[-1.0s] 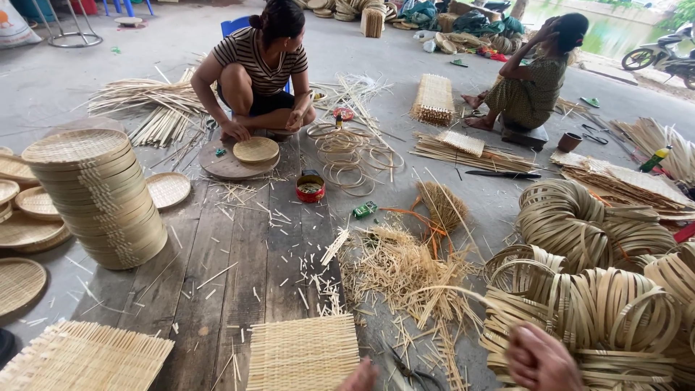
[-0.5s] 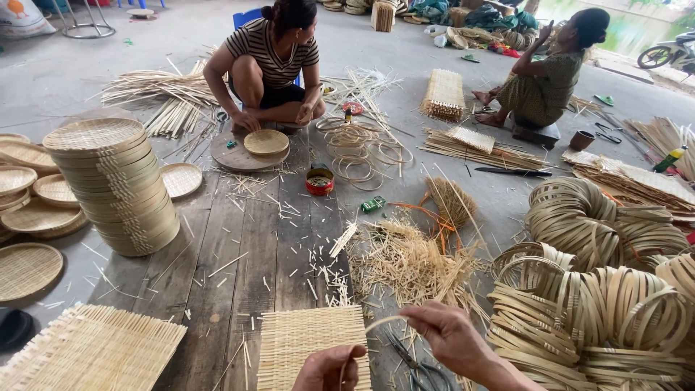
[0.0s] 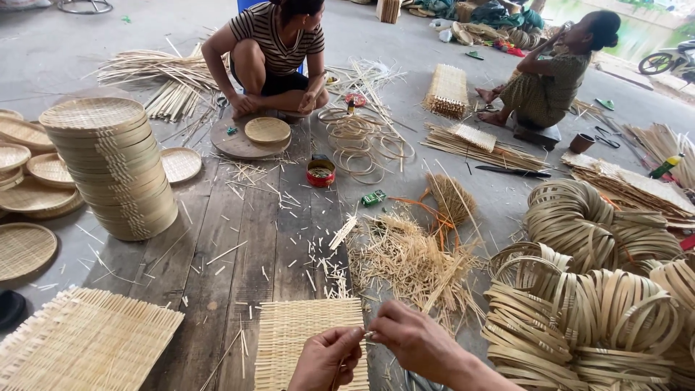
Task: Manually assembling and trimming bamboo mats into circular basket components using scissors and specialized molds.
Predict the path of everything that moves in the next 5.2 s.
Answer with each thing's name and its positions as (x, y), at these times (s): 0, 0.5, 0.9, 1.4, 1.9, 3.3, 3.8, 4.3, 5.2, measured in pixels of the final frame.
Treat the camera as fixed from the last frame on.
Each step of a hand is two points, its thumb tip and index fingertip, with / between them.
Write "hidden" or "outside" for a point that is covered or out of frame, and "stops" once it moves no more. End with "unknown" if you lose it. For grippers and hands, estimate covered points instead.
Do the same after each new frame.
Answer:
thin bamboo strip hoop: (366, 336) (358, 338) (353, 339) (346, 341) (336, 336) (321, 350) (324, 359) (318, 376) (317, 359)
left hand: (352, 330)/(358, 335) (346, 315)/(346, 354) (330, 312)/(332, 358) (283, 301)/(294, 309) (273, 301)/(276, 321) (278, 357)/(279, 351) (284, 364)/(279, 357) (274, 381)/(273, 371) (276, 365)/(271, 364)
right hand: (374, 335)/(374, 328) (351, 362)/(350, 354) (346, 356)/(351, 356) (402, 293)/(387, 304) (395, 299)/(387, 318) (360, 340)/(362, 333) (365, 347)/(366, 346) (361, 361)/(364, 356) (357, 358)/(359, 348)

